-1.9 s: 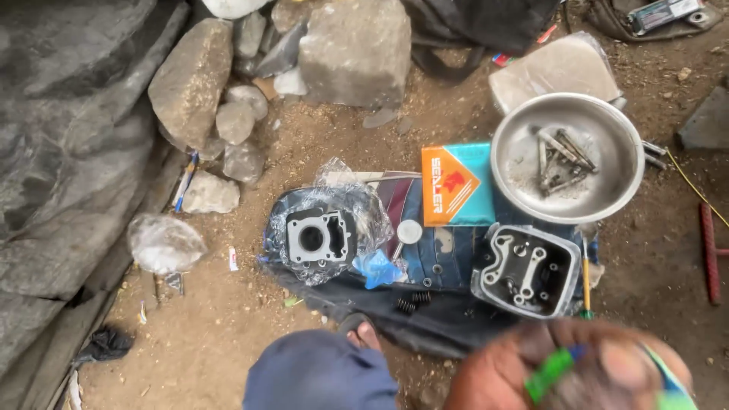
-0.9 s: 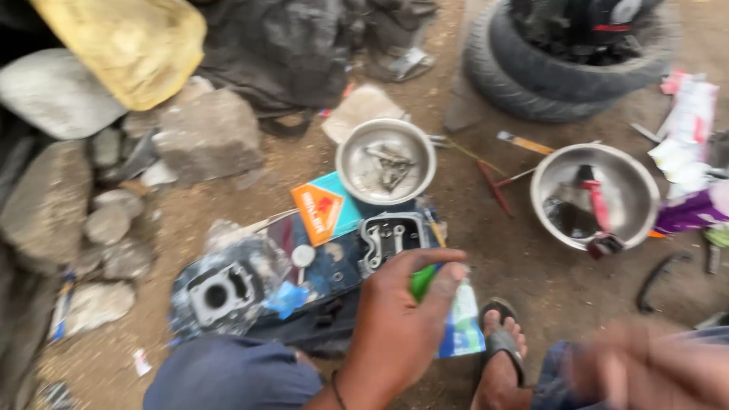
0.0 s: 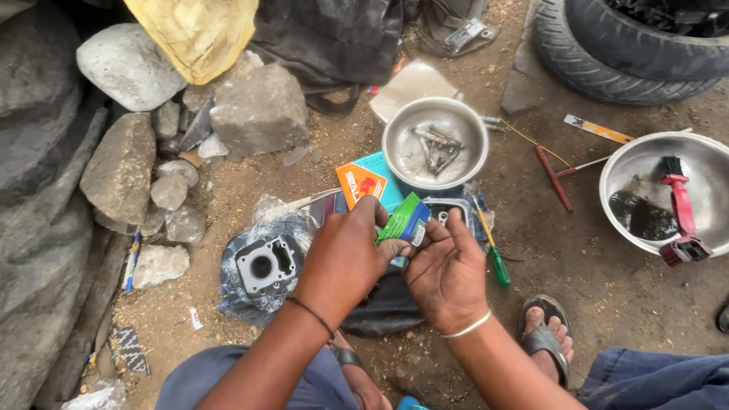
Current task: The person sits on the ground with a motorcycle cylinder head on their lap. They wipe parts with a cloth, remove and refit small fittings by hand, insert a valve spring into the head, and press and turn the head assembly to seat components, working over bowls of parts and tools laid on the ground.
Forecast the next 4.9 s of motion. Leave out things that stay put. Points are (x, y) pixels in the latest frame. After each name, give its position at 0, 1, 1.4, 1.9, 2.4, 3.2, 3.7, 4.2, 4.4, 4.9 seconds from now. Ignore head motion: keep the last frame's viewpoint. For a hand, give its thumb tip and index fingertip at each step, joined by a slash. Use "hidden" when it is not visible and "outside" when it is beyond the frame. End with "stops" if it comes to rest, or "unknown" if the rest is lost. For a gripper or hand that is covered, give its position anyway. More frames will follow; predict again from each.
green and blue packet: (404, 225) (384, 167) (398, 168) (383, 190) (334, 192) (315, 169) stops
motorcycle cylinder head: (442, 224) (442, 224) (442, 224) (442, 224) (442, 224) (418, 209) (418, 207) (456, 339) outside outside
left hand: (405, 245)/(381, 225) (385, 233)/(369, 230) (390, 232)/(375, 234) (372, 219)/(359, 215) (340, 200)/(329, 197) (411, 217)/(391, 217) (401, 210)/(386, 208) (385, 270)/(362, 238) (444, 345)/(412, 296) (564, 299)/(523, 262)
right hand: (451, 208)/(408, 209) (402, 220)/(387, 217) (413, 215)/(401, 213) (418, 237)/(406, 226) (504, 236)/(482, 240) (550, 347)/(548, 330) unknown

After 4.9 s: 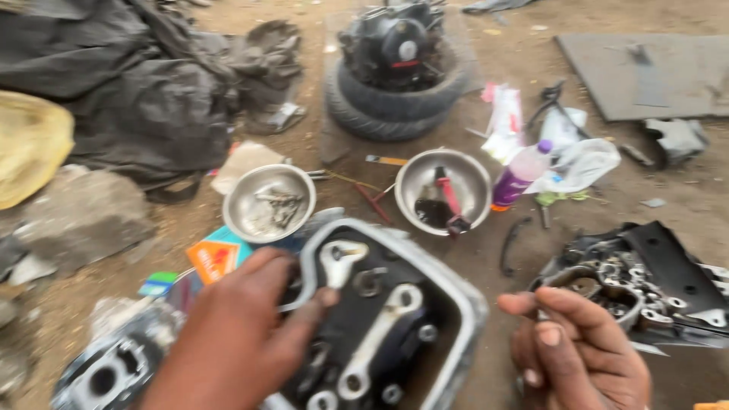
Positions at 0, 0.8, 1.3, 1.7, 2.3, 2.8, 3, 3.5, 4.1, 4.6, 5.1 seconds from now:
motorcycle cylinder head: (370, 330) (357, 296) (361, 299) (350, 307) (395, 344) (361, 322) (352, 312) (344, 302) (361, 301) (359, 301) (363, 296)
small valve stem seal: (538, 313) hidden hidden hidden (429, 325) (394, 284) (389, 277) (394, 271) (404, 274) (401, 274) (347, 256)
left hand: (330, 299)/(305, 284) (324, 250)/(320, 237) (307, 248)/(324, 247) (283, 269)/(307, 258) (301, 306)/(318, 300) (280, 285)/(307, 275) (269, 291)/(302, 270) (271, 295)/(284, 267) (286, 301)/(302, 272) (289, 300)/(300, 272) (286, 301)/(301, 253)
right hand: (549, 325)/(546, 293) (415, 258)/(397, 236) (429, 281)/(414, 262) (391, 294)/(381, 278) (447, 330)/(422, 301) (412, 298)/(401, 277) (407, 287)/(398, 270) (413, 281)/(406, 273) (428, 288)/(407, 266) (425, 293)/(400, 261) unknown

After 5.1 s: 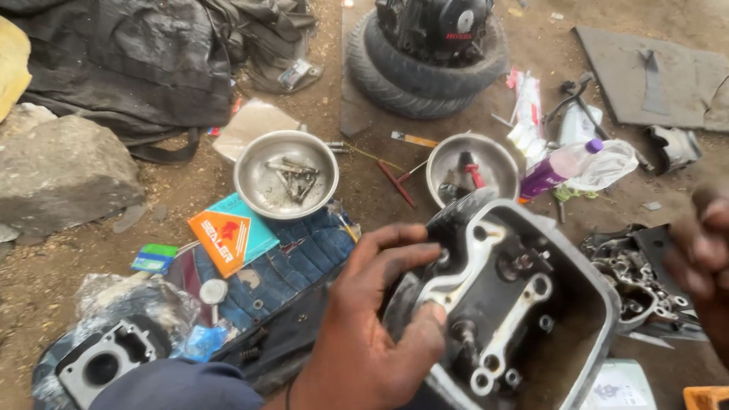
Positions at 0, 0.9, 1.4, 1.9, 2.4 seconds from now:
motorcycle cylinder head: (507, 307) (495, 322) (488, 319) stops
small valve stem seal: (518, 264) (527, 278) hidden hidden hidden
left hand: (434, 315)/(432, 256) (449, 268)/(427, 212) (432, 225)/(434, 205) (425, 211)/(433, 210) (421, 213)/(432, 208)

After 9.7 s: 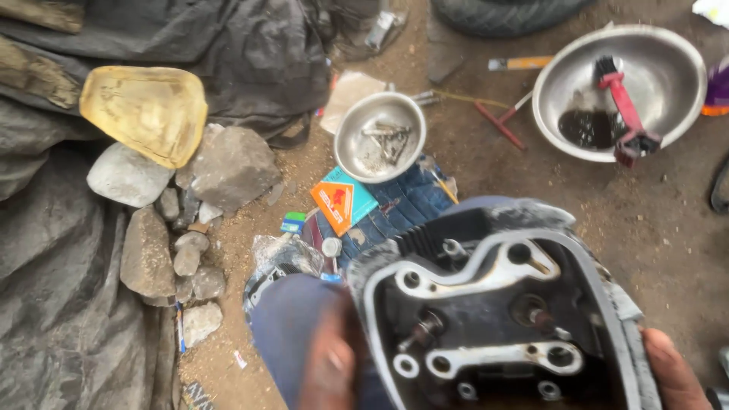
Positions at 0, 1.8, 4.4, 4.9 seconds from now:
motorcycle cylinder head: (496, 330) (409, 296) hidden (433, 372)
small valve stem seal: (424, 329) (376, 304) hidden hidden
left hand: (350, 350)/(344, 283) (302, 361)/(366, 261) unknown
right hand: (586, 371)/(554, 320) (484, 258)/(473, 239) (415, 295)/(408, 294) (537, 292)/(499, 261)

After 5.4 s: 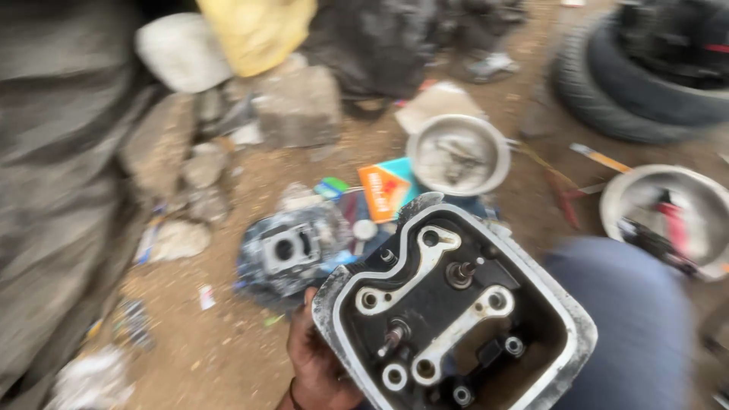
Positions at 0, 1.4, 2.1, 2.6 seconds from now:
motorcycle cylinder head: (450, 313) (489, 345) (470, 349) (474, 347)
coiled valve spring: hidden (525, 298) (519, 294) (492, 317)
small valve stem seal: (461, 273) (508, 314) hidden hidden
left hand: (298, 297)/(348, 282) (477, 336)/(434, 274) (514, 336)/(497, 294) (478, 347)/(465, 289)

